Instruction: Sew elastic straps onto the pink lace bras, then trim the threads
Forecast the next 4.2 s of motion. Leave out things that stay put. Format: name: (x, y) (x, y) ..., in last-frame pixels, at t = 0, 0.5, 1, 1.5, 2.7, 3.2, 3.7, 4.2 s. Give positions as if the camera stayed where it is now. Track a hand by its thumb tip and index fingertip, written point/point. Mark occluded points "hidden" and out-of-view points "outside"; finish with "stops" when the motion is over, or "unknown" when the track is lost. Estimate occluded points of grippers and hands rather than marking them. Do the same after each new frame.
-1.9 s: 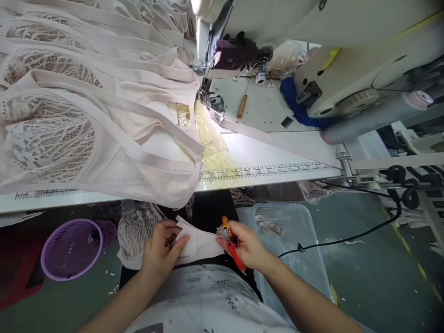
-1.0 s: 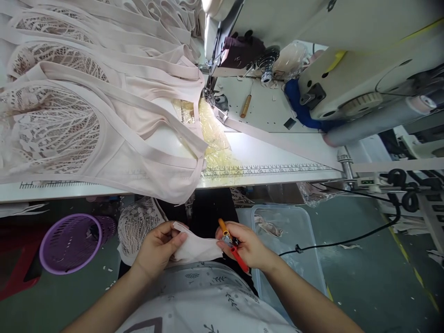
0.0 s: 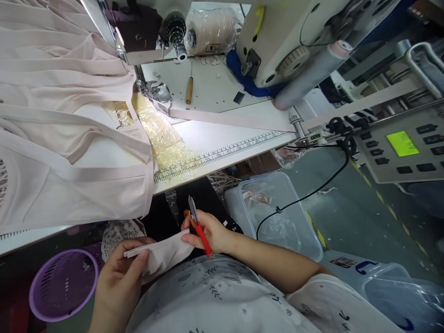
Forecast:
red and orange scissors: (197, 224) (193, 228) (181, 229) (154, 243) (199, 223) (221, 227) (236, 231) (240, 229)
pink lace bra: (149, 250) (147, 249) (145, 265) (106, 297) (165, 255) (171, 243) (169, 240) (169, 240)
left hand: (147, 248)/(141, 249) (138, 261)/(139, 249) (156, 250)/(154, 264) (79, 279)/(95, 273) (161, 242)/(165, 249) (189, 244)/(190, 257) (194, 235)/(194, 253) (198, 237)/(194, 256)
right hand: (179, 247)/(187, 231) (183, 236)/(192, 231) (163, 251)/(167, 240) (116, 285)/(136, 260) (171, 246)/(185, 226) (222, 270)/(221, 233) (238, 268)/(248, 228) (238, 264)/(252, 225)

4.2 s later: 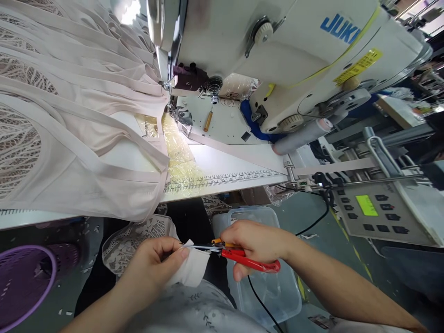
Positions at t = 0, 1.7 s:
red and orange scissors: (232, 253) (300, 223)
pink lace bra: (166, 248) (113, 269)
left hand: (195, 250)/(185, 270) (111, 303)/(133, 281)
right hand: (226, 286)/(243, 251) (274, 214)/(281, 217)

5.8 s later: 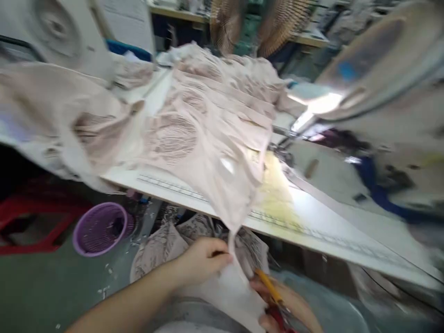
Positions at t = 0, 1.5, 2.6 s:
red and orange scissors: (279, 307) (260, 278) (258, 276)
pink lace bra: (201, 273) (199, 271) (205, 250)
left hand: (231, 258)/(229, 270) (221, 263)/(216, 281) (228, 254)/(230, 258)
right hand: (255, 312)/(251, 290) (252, 304)/(269, 282) (245, 267)/(266, 278)

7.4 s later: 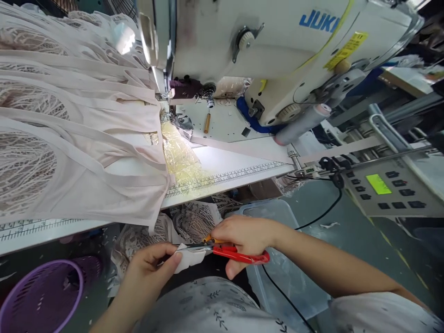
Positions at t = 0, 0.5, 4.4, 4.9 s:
pink lace bra: (173, 245) (171, 246) outside outside

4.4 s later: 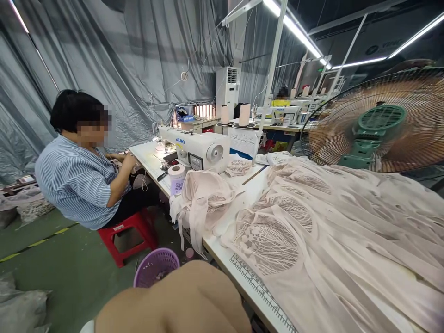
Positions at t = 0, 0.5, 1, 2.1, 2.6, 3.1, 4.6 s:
pink lace bra: (291, 254) (291, 254) (315, 294) (225, 329) outside outside outside

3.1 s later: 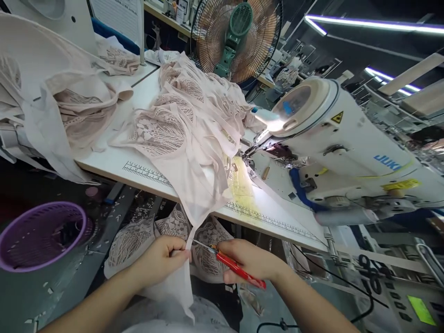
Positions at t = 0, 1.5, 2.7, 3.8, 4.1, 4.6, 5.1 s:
red and orange scissors: (228, 261) (236, 258) (245, 246) (259, 271) (276, 281) (257, 265) (243, 256)
pink lace bra: (166, 264) (173, 247) (172, 254) (186, 250) (197, 255) (183, 254) (179, 253)
left hand: (193, 253)/(179, 263) (221, 247)/(219, 251) (230, 252)/(236, 252) (234, 250)/(227, 250) (243, 257)/(236, 255) (218, 248)/(213, 251) (226, 251)/(221, 260)
right hand: (220, 281)/(234, 262) (226, 265)/(237, 258) (237, 260)/(240, 253) (247, 267)/(255, 271) (262, 274)/(266, 278) (250, 264)/(265, 268) (240, 263)/(253, 259)

